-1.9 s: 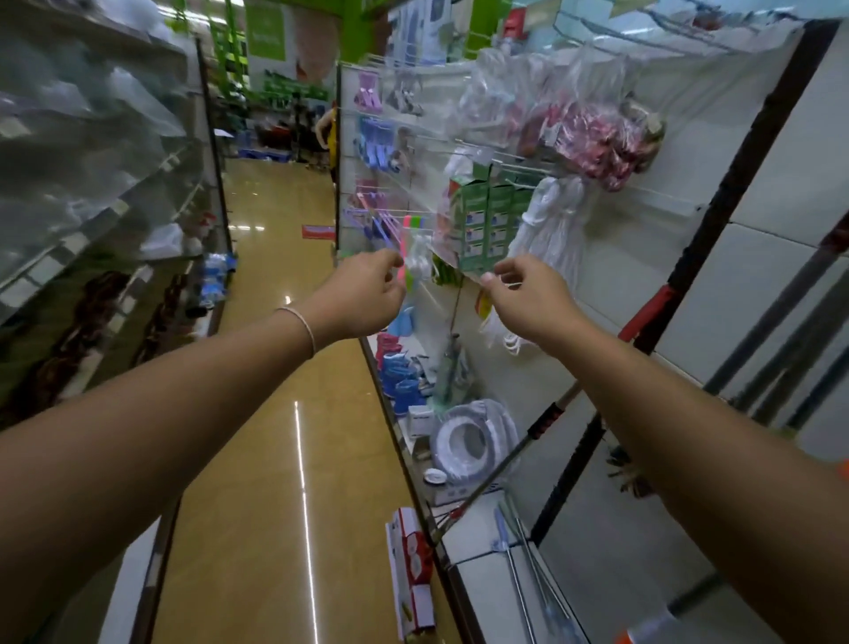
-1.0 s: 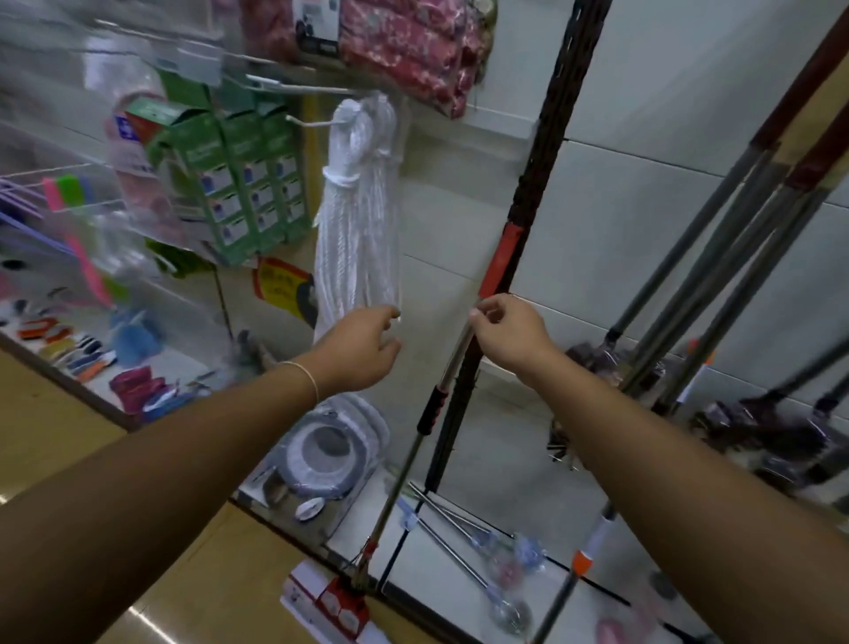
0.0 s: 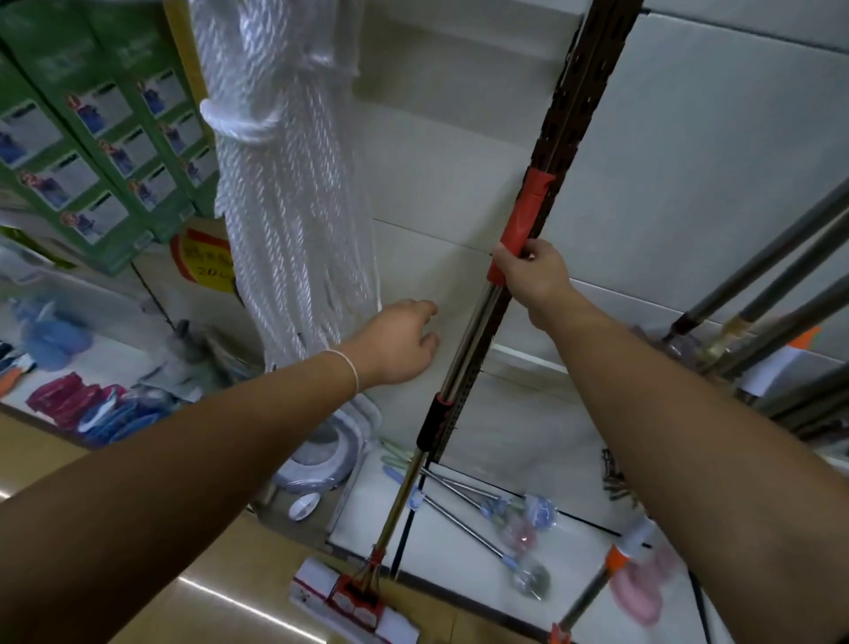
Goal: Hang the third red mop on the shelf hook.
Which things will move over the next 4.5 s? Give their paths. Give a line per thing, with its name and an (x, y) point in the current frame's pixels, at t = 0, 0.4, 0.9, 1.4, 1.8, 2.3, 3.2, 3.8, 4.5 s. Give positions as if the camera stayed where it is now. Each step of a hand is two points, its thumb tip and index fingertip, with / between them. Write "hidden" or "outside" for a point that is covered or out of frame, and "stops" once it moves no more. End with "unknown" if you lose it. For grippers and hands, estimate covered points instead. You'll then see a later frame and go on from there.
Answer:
red-handled mop: (432, 424) (413, 462) (399, 517) outside outside hidden hidden hidden hidden
left hand: (436, 332)/(432, 304) (445, 353)/(436, 334) (456, 440)/(451, 450) outside unknown
right hand: (496, 247)/(508, 246) (467, 278)/(477, 283) (449, 354)/(464, 356) unknown

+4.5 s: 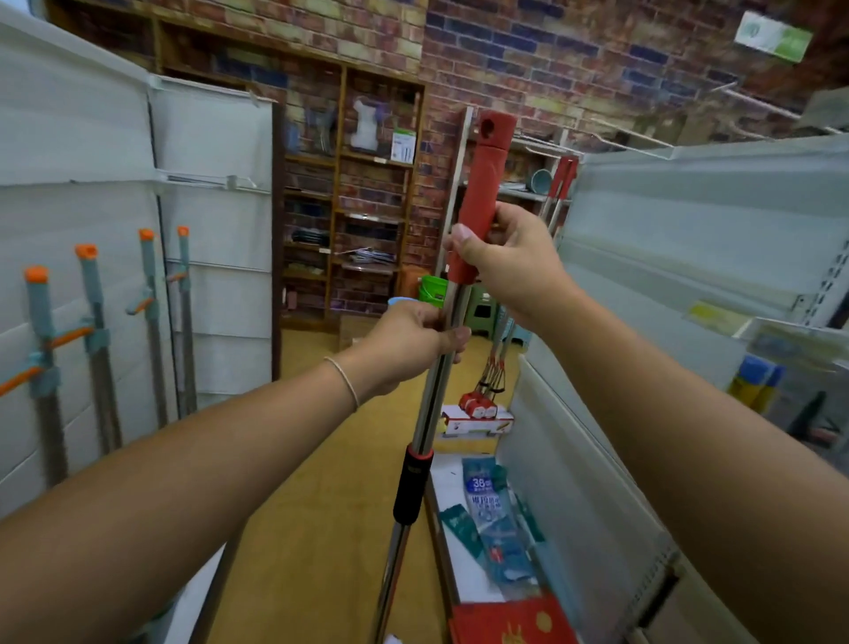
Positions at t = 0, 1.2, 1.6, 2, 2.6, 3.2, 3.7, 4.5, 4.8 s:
red-handled mop: (413, 486) (401, 285) (421, 276) (441, 260) (450, 243) (462, 220) (470, 222) (489, 235) (494, 233)
left hand: (466, 328)/(463, 334) (432, 230)/(432, 233) (452, 228)/(450, 232) (472, 221)/(467, 227) (484, 218)/(479, 216) (505, 200)/(498, 201) (516, 201)/(507, 200) (536, 210)/(534, 210) (541, 210)/(534, 212)
right hand: (453, 226)/(460, 216) (426, 185)/(428, 186) (448, 193)/(453, 193) (470, 190)/(473, 191) (488, 187)/(493, 187) (508, 169)/(509, 168) (517, 169)/(517, 170) (542, 179)/(543, 177) (546, 180)/(547, 179)

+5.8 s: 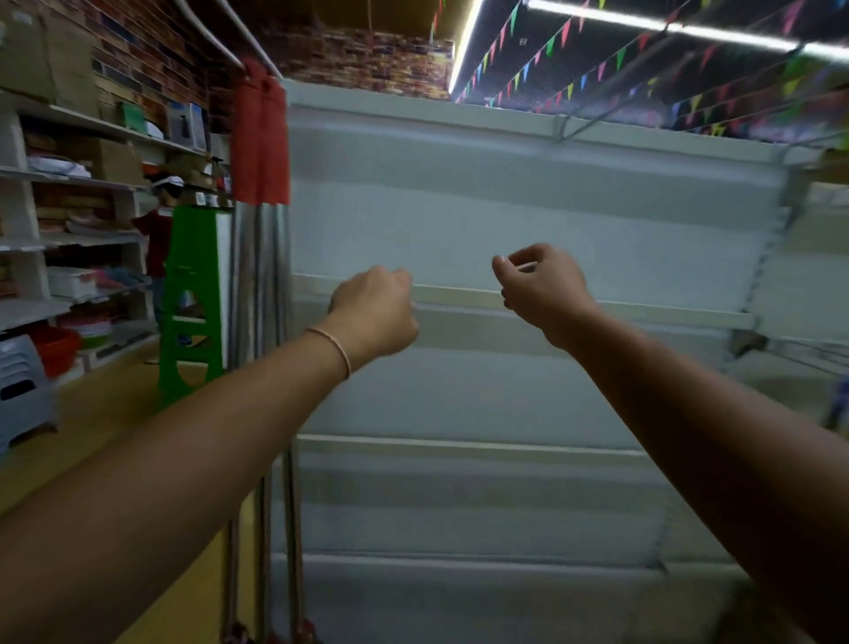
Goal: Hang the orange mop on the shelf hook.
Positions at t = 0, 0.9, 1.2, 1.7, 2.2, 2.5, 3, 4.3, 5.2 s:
left hand: (410, 300)/(398, 291) outside outside outside outside outside outside unknown
right hand: (492, 250)/(501, 265) outside outside outside outside outside outside unknown

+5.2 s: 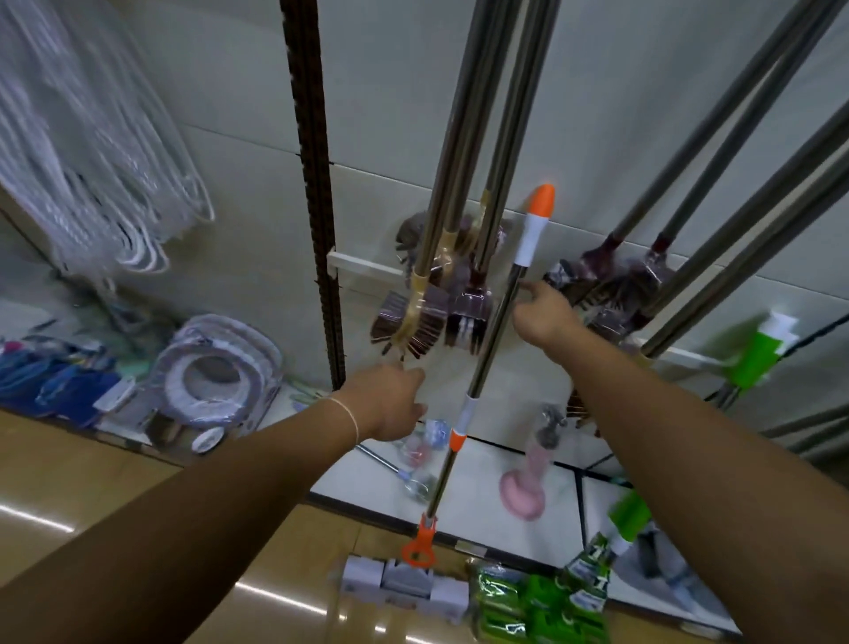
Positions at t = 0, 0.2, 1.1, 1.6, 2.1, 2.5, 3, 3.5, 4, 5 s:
orange and white mop: (458, 438) (457, 439) (452, 464) (447, 515) (504, 559) outside outside outside outside outside
left hand: (426, 402)/(418, 375) (418, 396)/(410, 370) (471, 406)/(457, 385) (525, 438)/(518, 436) (777, 577)/(728, 551) unknown
right hand: (519, 305)/(519, 291) (516, 297)/(507, 276) (517, 328)/(502, 303) (540, 419)/(506, 398) (798, 546)/(786, 564) unknown

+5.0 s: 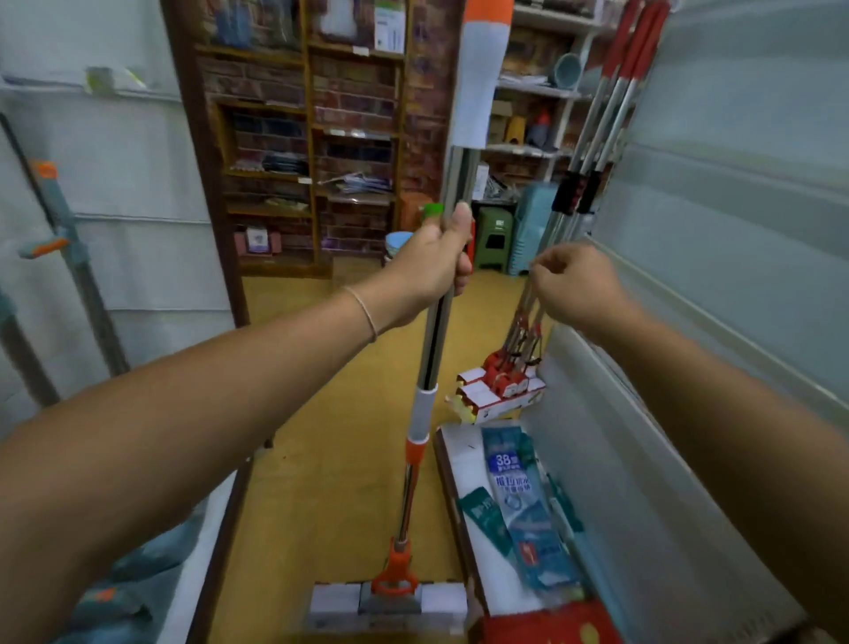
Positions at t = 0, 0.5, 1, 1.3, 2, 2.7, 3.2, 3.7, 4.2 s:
orange and white mop: (415, 447) (478, 336) (547, 290) (569, 269) (578, 208) (579, 191) (584, 202) (608, 226) (629, 231)
left hand: (464, 204)/(468, 237) (566, 163)/(558, 182) (620, 132)/(628, 151) (649, 128)/(650, 142) (705, 61)/(703, 69) (708, 46)/(707, 53) (727, 48)/(721, 60) (767, 69)/(762, 81) (795, 75)/(788, 92)
right hand: (536, 265)/(525, 272) (622, 198)/(614, 203) (683, 148)/(674, 164) (708, 121)/(704, 137) (788, 20)/(793, 46) (785, 4)/(785, 32) (799, 16)/(799, 46) (821, 45)/(832, 68) (828, 77)/(821, 101)

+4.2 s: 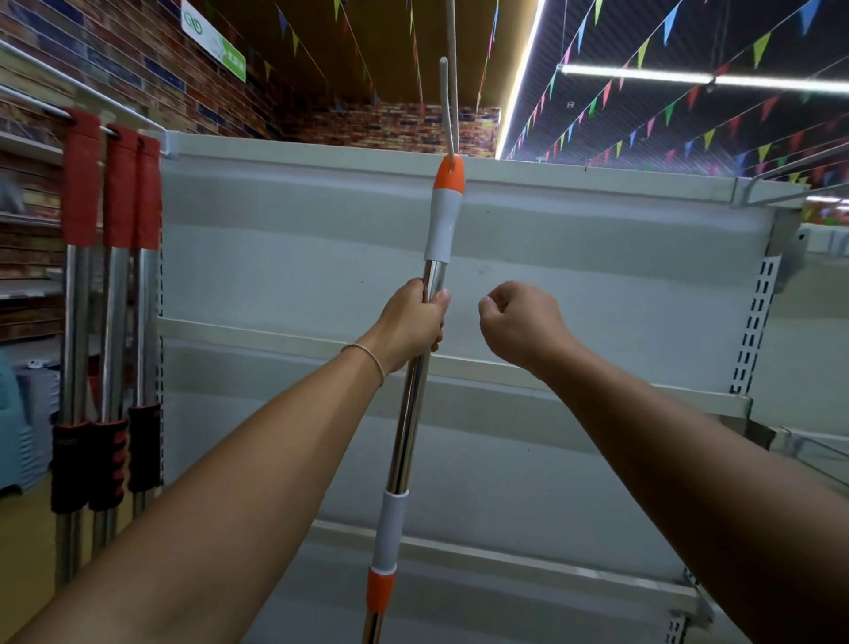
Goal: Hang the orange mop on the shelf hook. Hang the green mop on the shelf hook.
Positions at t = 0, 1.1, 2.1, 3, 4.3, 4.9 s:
orange and white mop: (381, 584) (400, 593) hidden hidden hidden hidden
left hand: (446, 286)/(445, 303) (500, 394)/(493, 370) unknown
right hand: (493, 295)/(487, 316) (592, 385)/(584, 398) unknown

